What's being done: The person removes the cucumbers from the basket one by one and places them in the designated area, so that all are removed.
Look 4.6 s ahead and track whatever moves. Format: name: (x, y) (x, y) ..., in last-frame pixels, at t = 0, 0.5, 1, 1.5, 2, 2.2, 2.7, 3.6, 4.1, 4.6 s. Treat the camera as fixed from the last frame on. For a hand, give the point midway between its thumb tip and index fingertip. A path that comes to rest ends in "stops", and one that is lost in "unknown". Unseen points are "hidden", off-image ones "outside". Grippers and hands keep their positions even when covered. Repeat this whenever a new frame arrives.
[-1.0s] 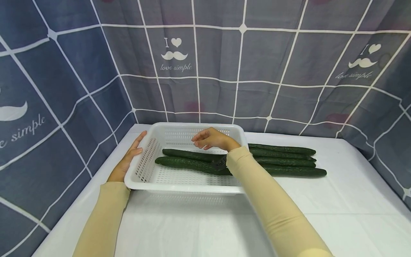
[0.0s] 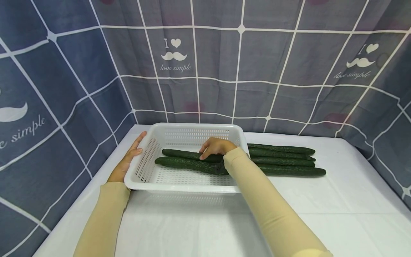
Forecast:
dark green cucumber: (198, 156) (198, 156) (197, 153) (197, 150) (198, 146) (199, 145) (199, 141) (207, 138) (220, 142) (233, 146)
right hand: (198, 158) (198, 158) (197, 155) (196, 152) (198, 148) (199, 146) (201, 142) (219, 139) (233, 143) (245, 148)

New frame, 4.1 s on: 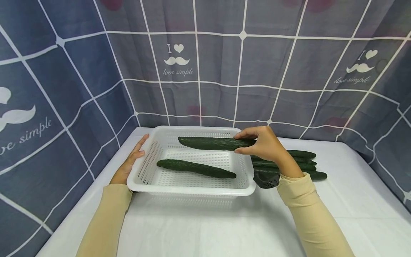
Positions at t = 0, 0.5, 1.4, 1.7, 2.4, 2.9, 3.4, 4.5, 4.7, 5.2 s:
dark green cucumber: (222, 144) (234, 148) (253, 158) (259, 161) (274, 165) (282, 168) (289, 172) (291, 183) stops
right hand: (234, 146) (246, 150) (265, 161) (270, 165) (284, 169) (291, 173) (299, 177) (295, 187) stops

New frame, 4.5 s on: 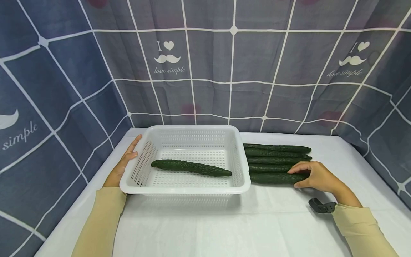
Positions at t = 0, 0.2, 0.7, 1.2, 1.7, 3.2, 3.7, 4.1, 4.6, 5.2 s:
right hand: (290, 183) (290, 182) (290, 181) (291, 180) (289, 175) (257, 159) (240, 152) (225, 149) (211, 149) (200, 150)

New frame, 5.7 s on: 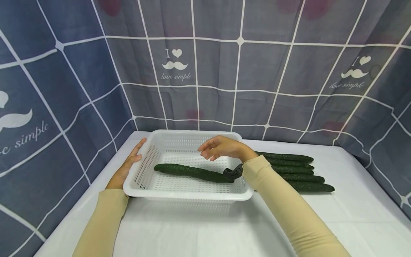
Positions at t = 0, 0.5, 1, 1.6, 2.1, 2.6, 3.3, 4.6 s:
dark green cucumber: (194, 172) (194, 172) (194, 172) (194, 175) (194, 174) (196, 167) (198, 161) (208, 153)
right hand: (199, 155) (193, 159) (194, 170) (198, 178) (200, 179) (199, 170) (199, 164) (222, 156)

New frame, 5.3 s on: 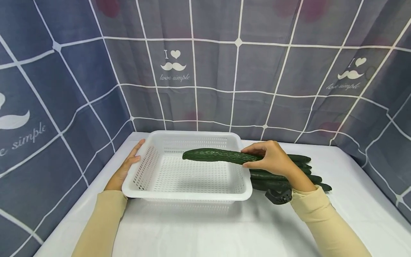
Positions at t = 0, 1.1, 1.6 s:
dark green cucumber: (227, 156) (262, 165) (280, 172)
right hand: (242, 161) (277, 170) (296, 177)

